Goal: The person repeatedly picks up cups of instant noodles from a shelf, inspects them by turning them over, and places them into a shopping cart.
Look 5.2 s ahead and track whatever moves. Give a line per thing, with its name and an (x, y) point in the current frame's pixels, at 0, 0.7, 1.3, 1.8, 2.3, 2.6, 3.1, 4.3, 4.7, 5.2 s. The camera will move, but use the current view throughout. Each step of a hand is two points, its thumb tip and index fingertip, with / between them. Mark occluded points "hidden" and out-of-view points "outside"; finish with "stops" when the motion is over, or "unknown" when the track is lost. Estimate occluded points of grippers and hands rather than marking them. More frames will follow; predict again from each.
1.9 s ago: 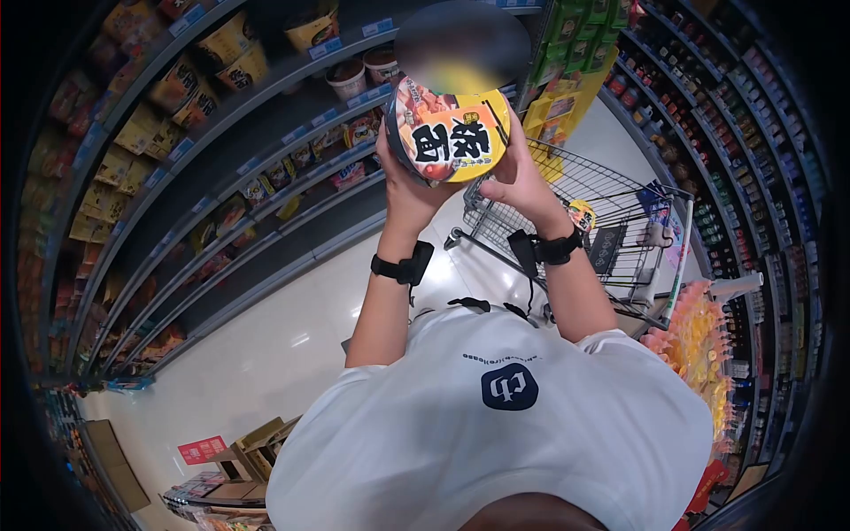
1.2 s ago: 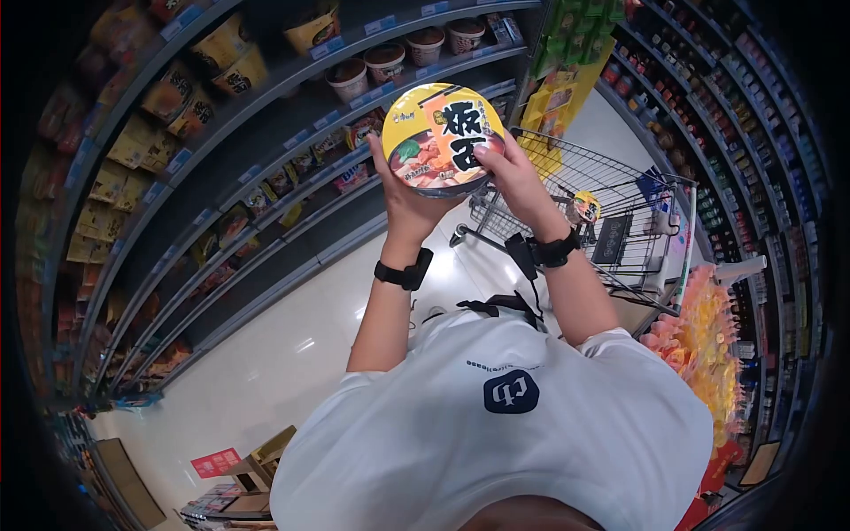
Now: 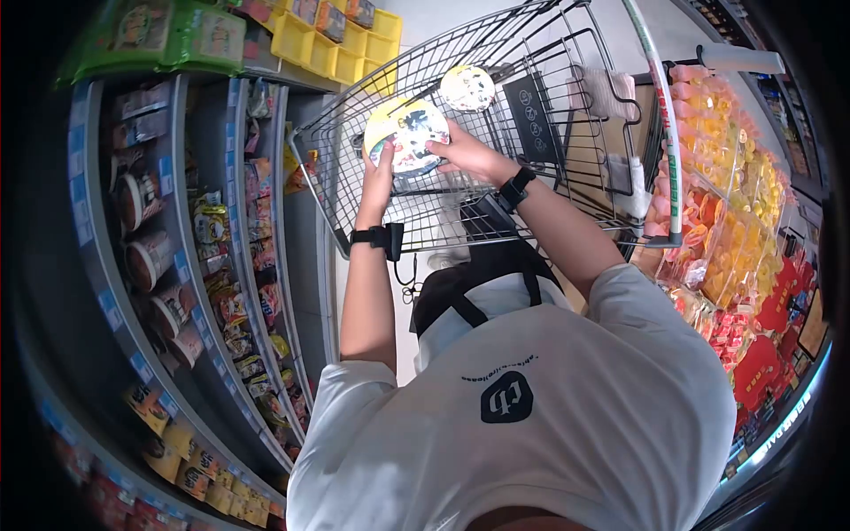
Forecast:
yellow instant noodle cup: (406, 137) (420, 114) (403, 172) stops
left hand: (386, 143)/(380, 138) (414, 127)/(408, 123) (373, 172)/(373, 166) (403, 350)/(407, 347) (458, 383)/(463, 380) (438, 388)/(441, 383) (412, 396)/(417, 392) (388, 410)/(390, 410) (387, 407)/(391, 404) (363, 407)/(366, 401)
right hand: (426, 143)/(429, 127) (432, 118)/(436, 108) (443, 147)/(443, 152) (380, 229)/(380, 228) (364, 325)/(366, 319) (436, 252)/(427, 222) (469, 203)/(470, 199) (402, 305)/(409, 294) (401, 304)/(410, 292) (319, 300)/(318, 290)

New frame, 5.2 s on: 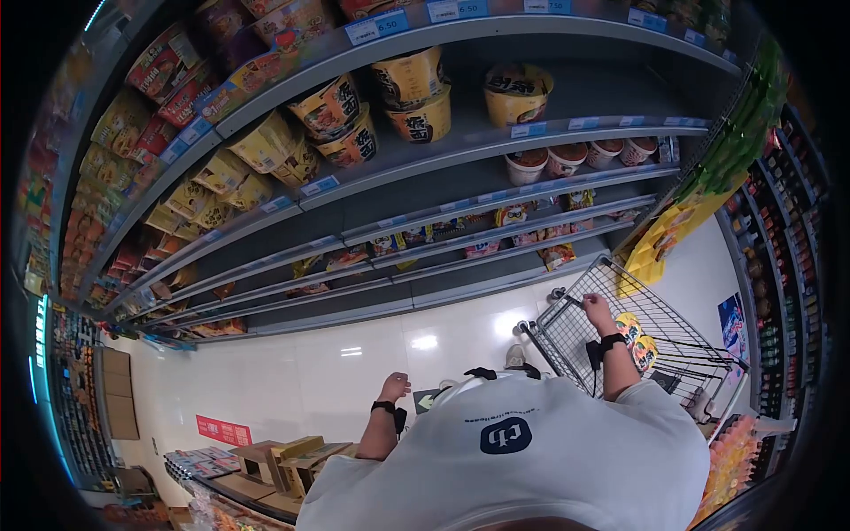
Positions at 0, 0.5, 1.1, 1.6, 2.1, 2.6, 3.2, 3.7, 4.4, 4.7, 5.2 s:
yellow instant noodle cup: (409, 76) (409, 76) (412, 80) (412, 76) (419, 108) (472, 195) (466, 242) (464, 350) (534, 377) (540, 395) (575, 406)
left hand: (405, 375)/(407, 376) (417, 276)/(419, 269) (399, 104)/(369, 87) (412, 82)/(378, 67) (429, 129)/(370, 104) (471, 211)/(433, 184) (445, 293)/(431, 252) (466, 399)/(421, 351) (507, 438)/(486, 395) (550, 451)/(507, 408) (589, 452)/(550, 416)
right hand: (584, 300)/(584, 297) (552, 218)/(543, 212) (438, 93)/(460, 56) (411, 86)/(438, 48) (431, 137)/(467, 80) (515, 191)/(497, 169) (526, 260)/(487, 242) (506, 395)/(515, 335) (586, 426)/(567, 383) (616, 432)/(611, 377) (605, 449)/(642, 394)

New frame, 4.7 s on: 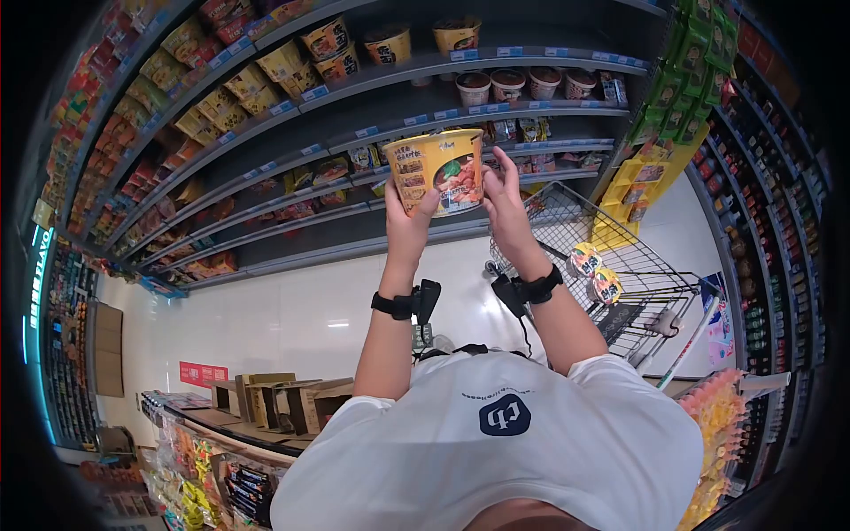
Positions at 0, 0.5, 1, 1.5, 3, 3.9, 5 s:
yellow instant noodle cup: (437, 171) (474, 186) (479, 194) (495, 200) (487, 201) (483, 200) (486, 212)
left hand: (435, 190)/(407, 171) (477, 203)/(442, 180) (481, 206)/(444, 183) (478, 218)/(448, 187) (475, 225)/(446, 190) (503, 243)/(431, 201) (486, 261)/(446, 194)
right hand: (493, 172)/(493, 153) (494, 204)/(525, 164) (509, 204)/(523, 169) (522, 213)/(523, 183) (515, 218)/(515, 178) (490, 265)/(531, 178) (510, 268)/(519, 167)

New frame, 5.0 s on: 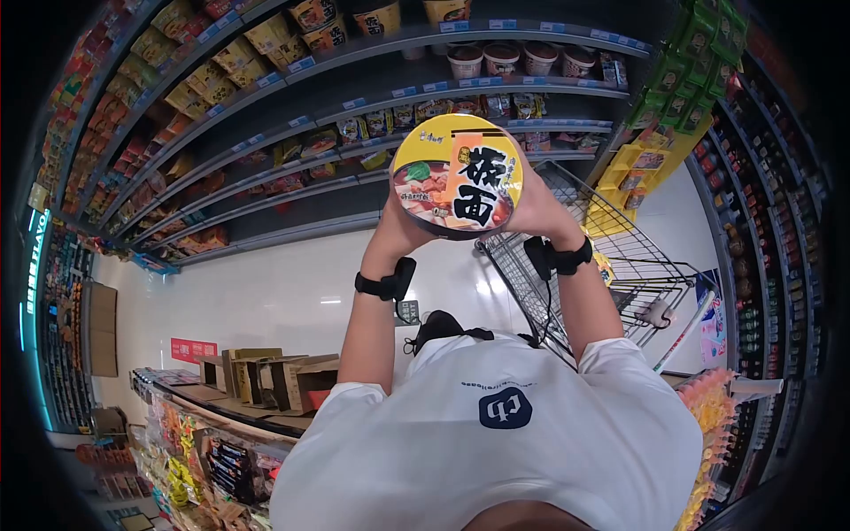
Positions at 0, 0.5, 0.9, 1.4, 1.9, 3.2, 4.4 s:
yellow instant noodle cup: (457, 177) (455, 161) (456, 158) (463, 153) (458, 163) (455, 148) (538, 141)
left hand: (458, 231)/(417, 158) (471, 210)/(412, 156) (477, 212)/(423, 156) (470, 210)/(383, 135) (474, 205)/(418, 118) (411, 180)/(386, 97) (518, 118)/(515, 107)
right hand: (480, 237)/(492, 128) (467, 220)/(496, 121) (467, 216)/(496, 125) (506, 176)/(517, 124) (473, 185)/(477, 148) (401, 175)/(452, 106) (567, 139)/(555, 133)

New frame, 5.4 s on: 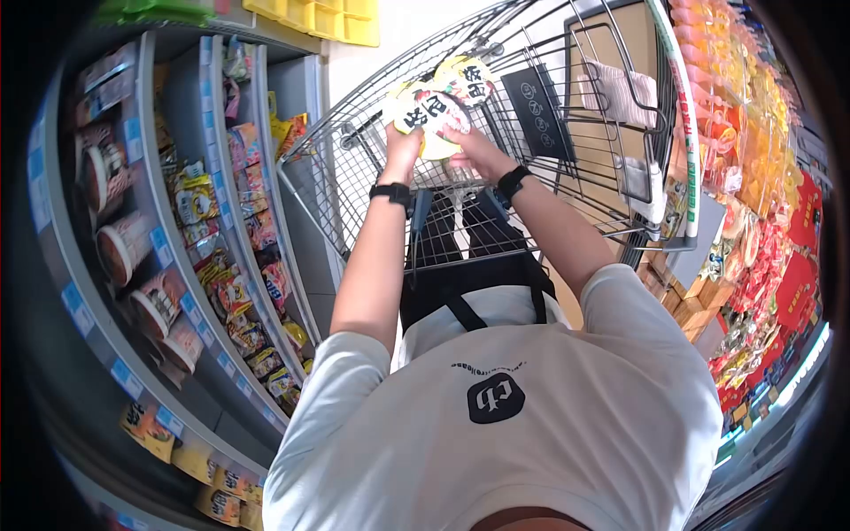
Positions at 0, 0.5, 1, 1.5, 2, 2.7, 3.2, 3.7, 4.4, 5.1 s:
yellow instant noodle cup: (436, 123) (472, 80) (491, 83) stops
left hand: (421, 125)/(407, 115) (462, 101)/(444, 84) (411, 168)/(407, 162) (399, 339)/(400, 337) (482, 370)/(480, 369) (462, 387)/(463, 385) (449, 395)/(452, 395) (419, 401)/(420, 396) (319, 473)/(314, 468) (240, 507)/(234, 507)
right hand: (444, 127)/(440, 129) (487, 83)/(482, 83) (481, 143)/(489, 160) (486, 269)/(480, 237) (493, 200)/(495, 190) (482, 242)/(489, 231) (461, 275)/(461, 253) (398, 320)/(393, 293) (281, 474)/(271, 470) (244, 519)/(217, 517)

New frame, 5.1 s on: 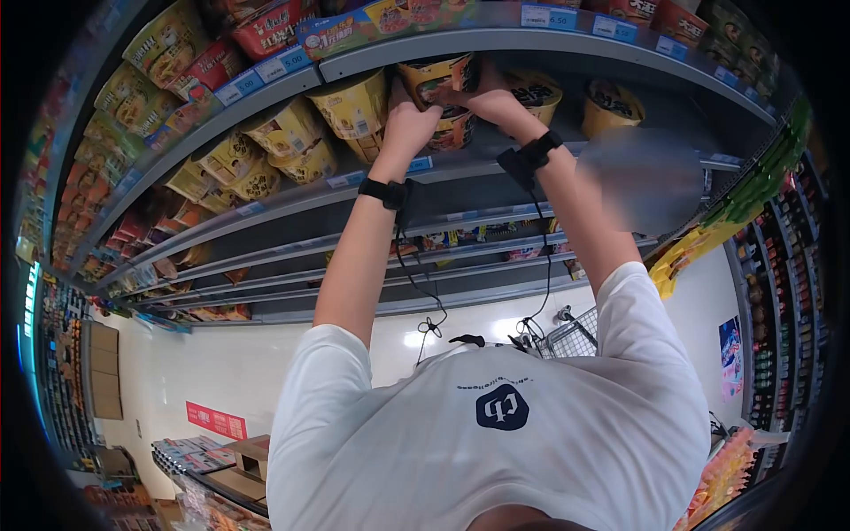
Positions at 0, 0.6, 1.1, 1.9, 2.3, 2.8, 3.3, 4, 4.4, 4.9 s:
yellow instant noodle cup: (438, 80) (450, 101) (464, 169) (479, 249) (453, 303) (439, 314) (448, 327) (468, 330) (459, 329) (457, 322)
left hand: (442, 105)/(402, 85) (461, 131)/(400, 95) (486, 215)/(414, 168) (484, 278)/(449, 242) (423, 339)/(412, 302) (399, 356)/(396, 308) (416, 367)/(413, 320) (447, 361)/(425, 322) (429, 362)/(417, 321) (433, 361)/(413, 313)
right hand: (441, 95)/(464, 56) (468, 125)/(493, 79) (499, 215)/(515, 151) (506, 277)/(526, 218) (468, 343)/(494, 281) (462, 367)/(470, 309) (474, 364)/(477, 310) (477, 372)/(514, 312) (477, 372)/(488, 317) (473, 365)/(492, 308)

